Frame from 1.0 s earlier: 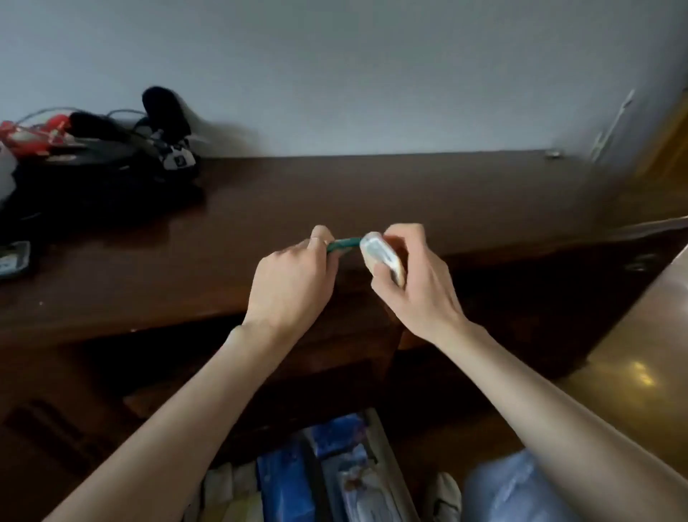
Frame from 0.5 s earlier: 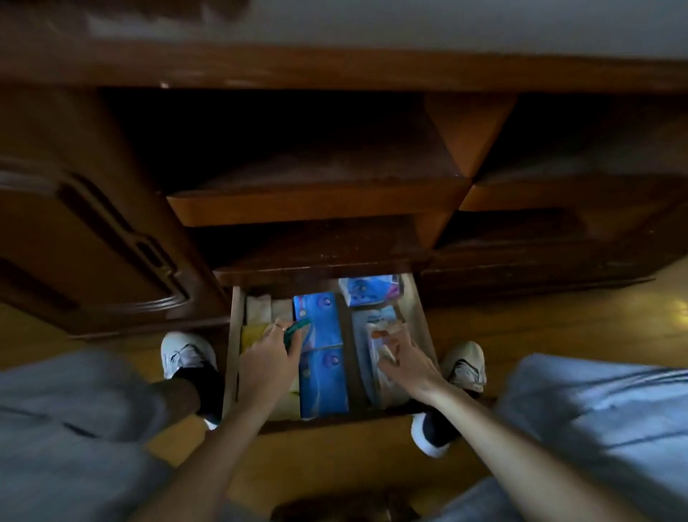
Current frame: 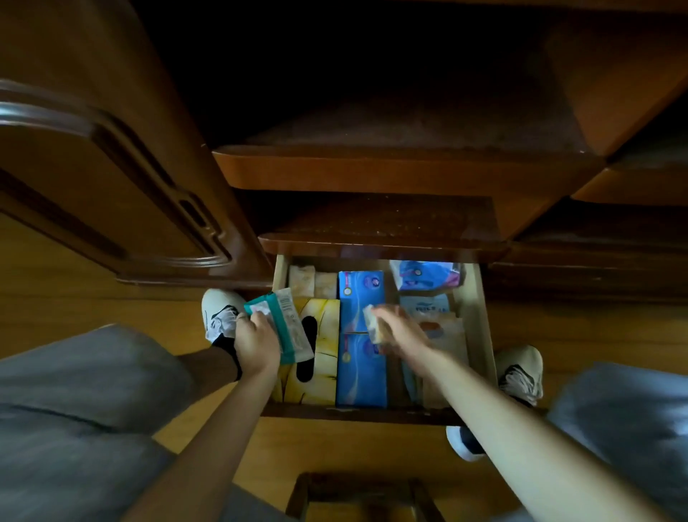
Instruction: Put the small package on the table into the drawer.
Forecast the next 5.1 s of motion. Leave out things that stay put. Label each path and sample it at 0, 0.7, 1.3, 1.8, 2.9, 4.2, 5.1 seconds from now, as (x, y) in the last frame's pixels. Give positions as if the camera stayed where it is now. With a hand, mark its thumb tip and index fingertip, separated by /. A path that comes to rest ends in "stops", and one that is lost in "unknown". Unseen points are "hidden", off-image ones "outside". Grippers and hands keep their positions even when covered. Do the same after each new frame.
teal and white flat packet: (281, 325) (275, 315) (351, 301) (405, 344) (447, 357) (450, 315) hidden
small white and yellow tissue pack: (373, 324) (322, 283) (331, 277) (331, 277) (331, 277) (331, 277) hidden
wooden drawer: (374, 339) (374, 339) (374, 339) (374, 339) (374, 339) (377, 313) (383, 269)
left hand: (250, 315)/(260, 315) (273, 300)/(256, 295) (345, 305)/(341, 297) (401, 324)/(398, 334) (378, 327)/(382, 324) (373, 385)/(387, 314) (321, 271)/(342, 228)
right hand: (368, 306)/(370, 312) (335, 278)/(333, 258) (371, 295)/(362, 291) (406, 355)/(401, 336) (448, 366)/(427, 336) (427, 380)/(433, 358) (437, 272)/(440, 237)

